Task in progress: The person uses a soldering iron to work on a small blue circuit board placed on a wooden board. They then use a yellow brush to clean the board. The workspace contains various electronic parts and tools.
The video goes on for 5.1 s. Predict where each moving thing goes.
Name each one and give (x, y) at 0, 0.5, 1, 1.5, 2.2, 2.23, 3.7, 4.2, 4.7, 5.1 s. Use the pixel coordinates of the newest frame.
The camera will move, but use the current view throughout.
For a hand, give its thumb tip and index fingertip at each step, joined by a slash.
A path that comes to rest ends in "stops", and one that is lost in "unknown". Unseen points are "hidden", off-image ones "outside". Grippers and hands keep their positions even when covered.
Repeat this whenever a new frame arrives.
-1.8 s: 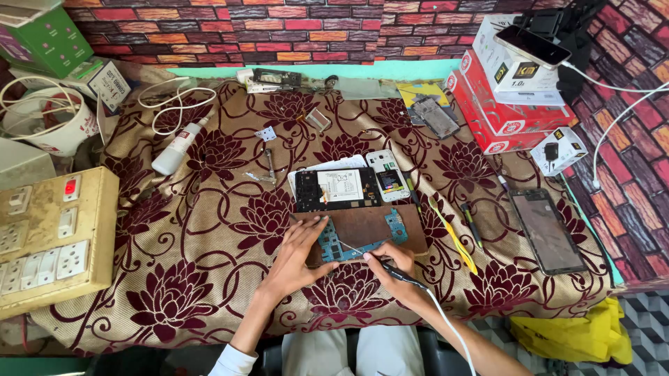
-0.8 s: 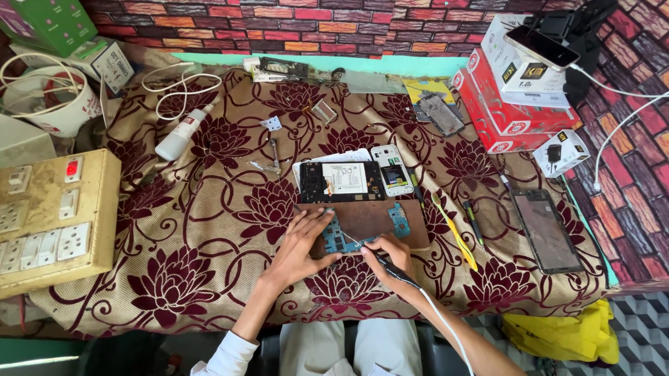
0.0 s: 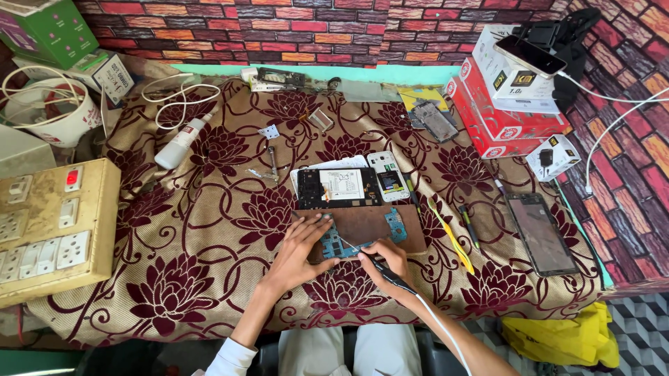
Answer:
black soldering iron with white cord: (382, 268) (382, 268) (380, 268) (381, 266) (380, 267) (380, 267) (386, 261) (387, 257) (391, 250) (393, 241)
right hand: (362, 255)/(366, 252) (362, 256)/(366, 252) (361, 256)/(365, 253) (361, 256)/(366, 252) (362, 255)/(366, 252) (362, 255)/(366, 252) (368, 252)/(368, 252) (371, 250)/(374, 247) (371, 248)/(371, 247) (372, 240)/(372, 240)

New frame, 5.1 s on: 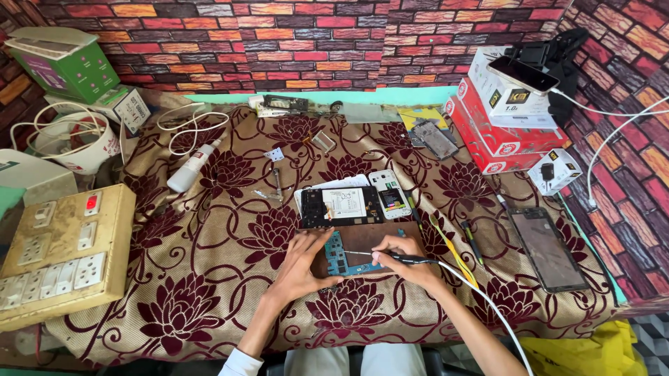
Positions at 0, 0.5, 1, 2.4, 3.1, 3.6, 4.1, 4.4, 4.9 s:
left hand: (340, 284)/(330, 226) (342, 284)/(331, 227) (342, 282)/(331, 229) (341, 282)/(333, 242) stops

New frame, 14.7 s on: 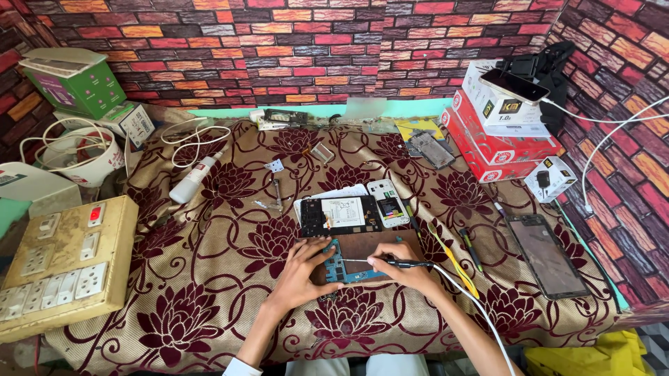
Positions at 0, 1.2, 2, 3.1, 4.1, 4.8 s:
black soldering iron with white cord: (391, 262) (392, 262) (392, 262) (393, 264) (391, 270) (384, 281)

